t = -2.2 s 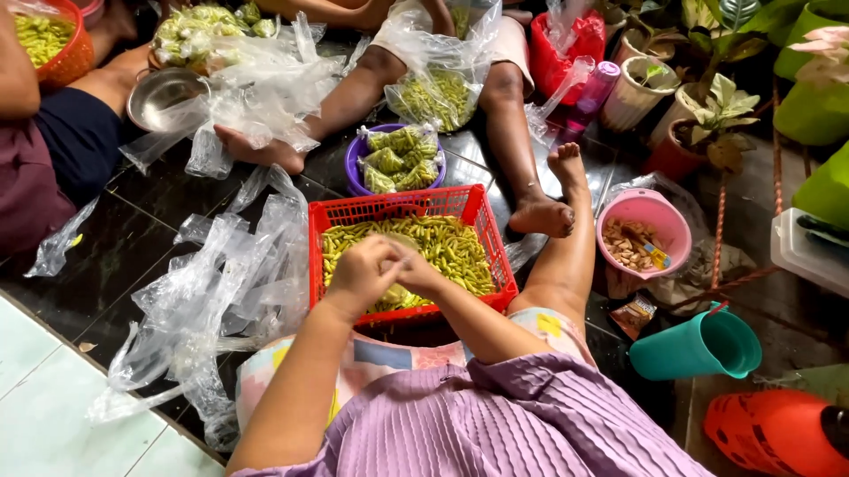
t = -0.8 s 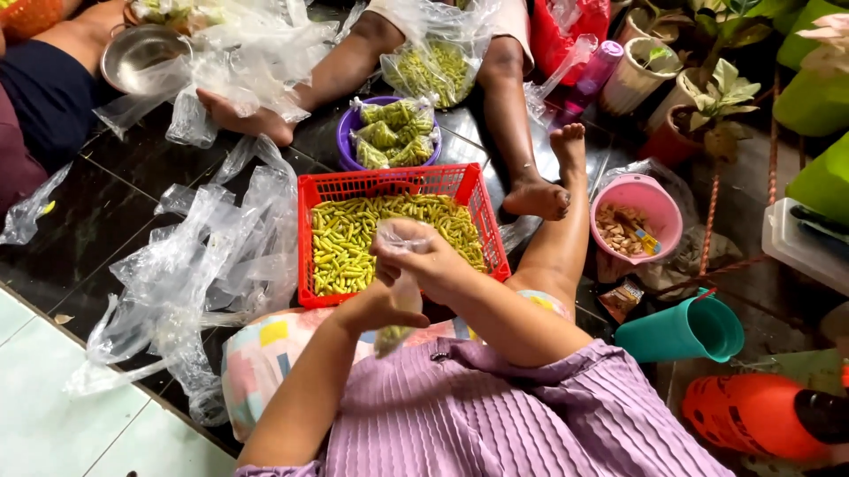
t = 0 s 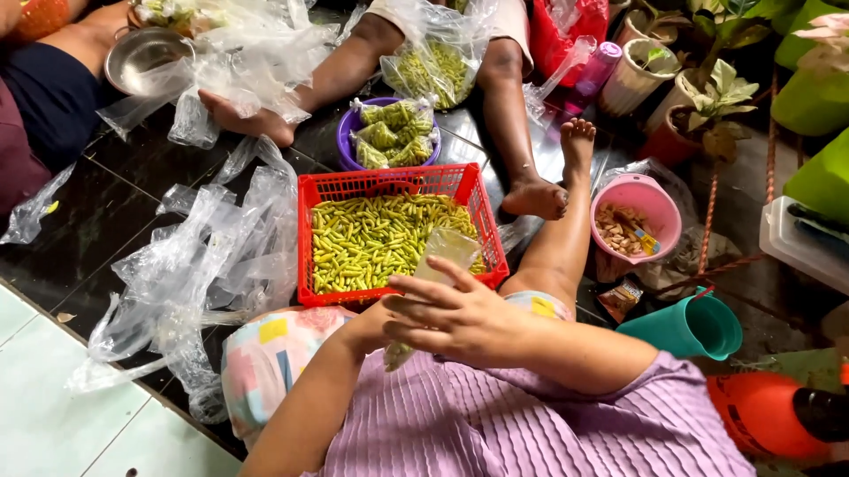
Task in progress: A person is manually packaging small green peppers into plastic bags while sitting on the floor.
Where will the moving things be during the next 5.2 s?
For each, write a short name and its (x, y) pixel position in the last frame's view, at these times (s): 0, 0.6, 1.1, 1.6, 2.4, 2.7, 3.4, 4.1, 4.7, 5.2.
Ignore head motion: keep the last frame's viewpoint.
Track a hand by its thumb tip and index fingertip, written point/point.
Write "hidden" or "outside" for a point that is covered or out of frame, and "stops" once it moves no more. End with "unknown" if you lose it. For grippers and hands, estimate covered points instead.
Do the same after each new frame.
small plastic bag of green peppers: (427, 294) (395, 315) (392, 306) (458, 329) (395, 234) (403, 251) (407, 313) (417, 306) (414, 309) (417, 321)
left hand: (437, 328)/(445, 316) (412, 310)/(405, 308) (404, 298)/(393, 296) (473, 301)/(461, 304) (384, 228)/(381, 227) (394, 242)/(390, 239) (407, 288)/(400, 287) (416, 302)/(406, 296) (399, 291)/(395, 291) (400, 289)/(393, 292)
right hand: (418, 329)/(393, 323) (449, 299)/(453, 289) (454, 282)/(461, 272) (422, 251)/(421, 232) (401, 237)/(404, 253) (406, 236)/(412, 243) (409, 278)/(403, 264) (422, 295)/(408, 279) (422, 289)/(418, 287) (418, 298)/(415, 299)

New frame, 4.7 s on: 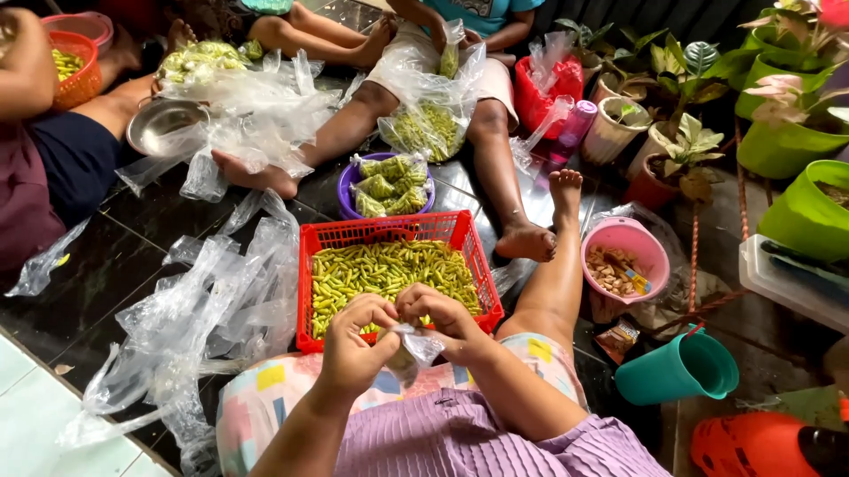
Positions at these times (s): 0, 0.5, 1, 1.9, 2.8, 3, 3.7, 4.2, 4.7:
small plastic bag of green peppers: (411, 352) (416, 365) (409, 343) (397, 325) (400, 195) stops
left hand: (395, 333)/(392, 333) (396, 332)/(390, 335) (392, 324)/(386, 332) (397, 310)/(390, 305) (360, 303)/(347, 290) (370, 286)/(369, 268) (395, 295)/(393, 296) (357, 327)/(353, 337) outside
right hand: (416, 330)/(413, 328) (412, 339)/(410, 340) (396, 331)/(406, 326) (394, 314)/(396, 310) (379, 211)/(380, 202) (369, 230)/(370, 219) (377, 278)/(377, 268) (400, 314)/(400, 306) (438, 315)/(442, 316)

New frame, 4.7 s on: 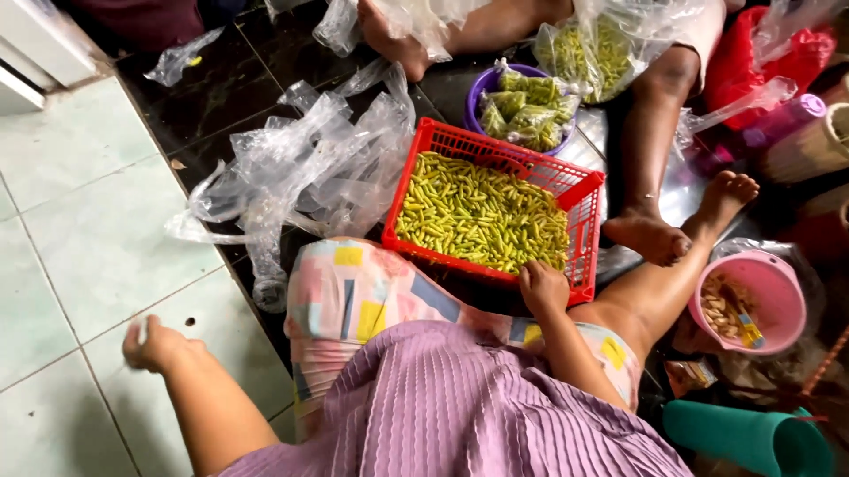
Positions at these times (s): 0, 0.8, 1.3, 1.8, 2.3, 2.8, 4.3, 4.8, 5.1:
small clear plastic bag: hidden hidden (340, 129) (432, 173) (499, 252) (466, 232) (482, 237) (452, 193) (452, 200)
left hand: (141, 317)/(147, 320) (361, 173)/(353, 162) (350, 129)/(349, 123) (425, 213)/(429, 208) (472, 272)/(468, 266) (473, 283)/(471, 281) (467, 263)/(480, 266) (427, 206)/(434, 190) (424, 212)/(431, 198)
right hand: (522, 267)/(525, 270) (524, 269)/(526, 269) (524, 270)/(525, 267) (510, 264)/(521, 242) (502, 287)/(501, 280) (497, 274)/(505, 264) (507, 251)/(501, 243) (474, 250)/(492, 208) (469, 260)/(477, 216)

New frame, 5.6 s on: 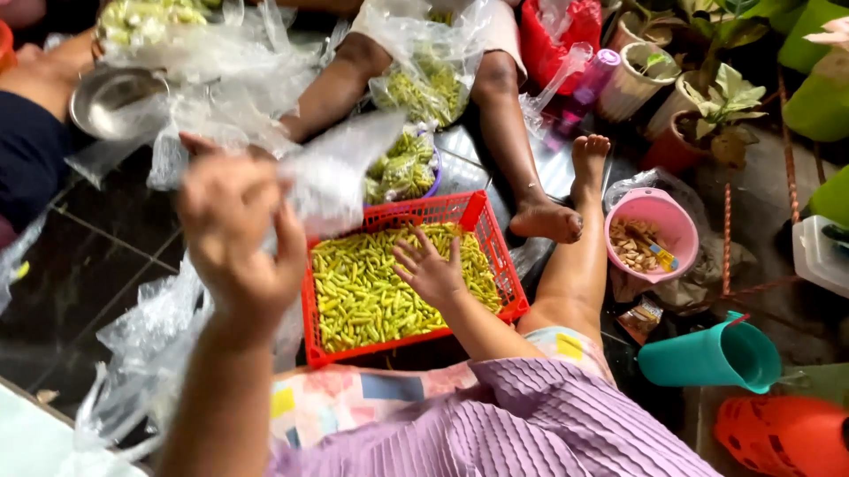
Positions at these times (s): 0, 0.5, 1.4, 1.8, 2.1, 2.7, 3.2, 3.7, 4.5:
small clear plastic bag: (334, 170) (370, 87) (360, 274) (346, 277) (344, 275) (348, 277) (342, 282) (357, 260) (406, 267)
handful of green peppers: hidden hidden hidden hidden hidden hidden hidden (427, 256) (418, 214)
left hand: (290, 198)/(290, 190) (298, 86)/(342, 52) (332, 306)/(336, 293) (328, 303)/(325, 292) (322, 304)/(320, 291) (328, 303)/(326, 288) (321, 302)/(320, 283) (352, 273)/(344, 252) (401, 267)/(395, 250)
right hand: (459, 235)/(415, 227) (469, 245)/(421, 235) (386, 325)/(378, 276) (387, 323)/(390, 284) (387, 323)/(390, 286) (390, 320)/(392, 290) (399, 312)/(390, 286) (426, 240)/(415, 234) (425, 190)/(413, 185)

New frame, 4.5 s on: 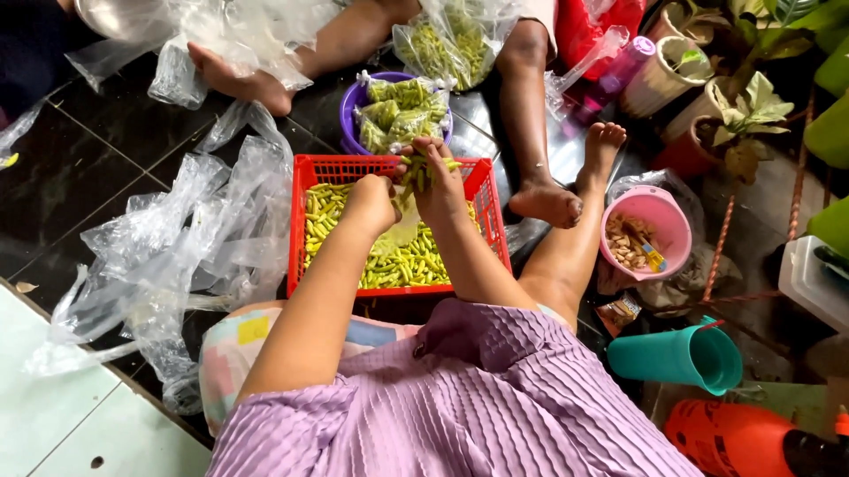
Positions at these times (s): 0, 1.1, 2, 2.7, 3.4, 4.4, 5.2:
small clear plastic bag: (399, 223) (390, 215) (324, 193) (329, 198) (333, 202) (393, 221) (388, 216)
handful of green peppers: hidden hidden hidden hidden hidden (417, 168) (393, 197)
left hand: (393, 222)/(391, 204) (375, 202)/(380, 185) (306, 191)/(309, 168) (311, 194)/(316, 173) (317, 199)/(323, 177) (389, 213)/(388, 185) (387, 215)/(382, 193)
right hand: (430, 146)/(419, 139) (462, 160)/(422, 164) (339, 284)/(330, 246) (346, 278)/(341, 250) (377, 276)/(367, 252) (420, 150)/(420, 134) (423, 163)/(400, 158)

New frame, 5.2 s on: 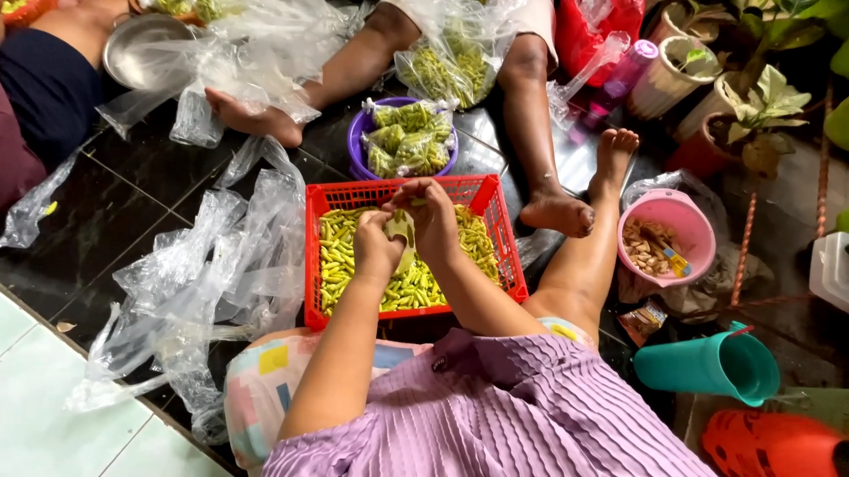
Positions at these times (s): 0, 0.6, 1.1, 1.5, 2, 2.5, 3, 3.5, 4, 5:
small clear plastic bag: (401, 240) (382, 242) (365, 243) (364, 244) (364, 241) (382, 226) (382, 227) (384, 230) (377, 240) (389, 241)
handful of green peppers: hidden hidden hidden hidden hidden hidden hidden hidden (418, 285) (416, 203)
left hand: (400, 239)/(393, 217) (366, 239)/(369, 217) (348, 235)/(358, 227) (344, 235)/(353, 227) (353, 239)/(354, 220) (366, 223)/(373, 200) (371, 228)/(373, 206) (369, 228)/(376, 205) (365, 237)/(374, 212) (379, 242)/(385, 217)
right hand: (430, 188)/(408, 185) (505, 155)/(491, 145) (408, 286)/(402, 255) (403, 310)/(405, 274) (404, 313)/(405, 275) (401, 311)/(402, 278) (409, 306)/(407, 280) (411, 306)/(404, 278) (412, 286)/(407, 269) (436, 178)/(419, 175)

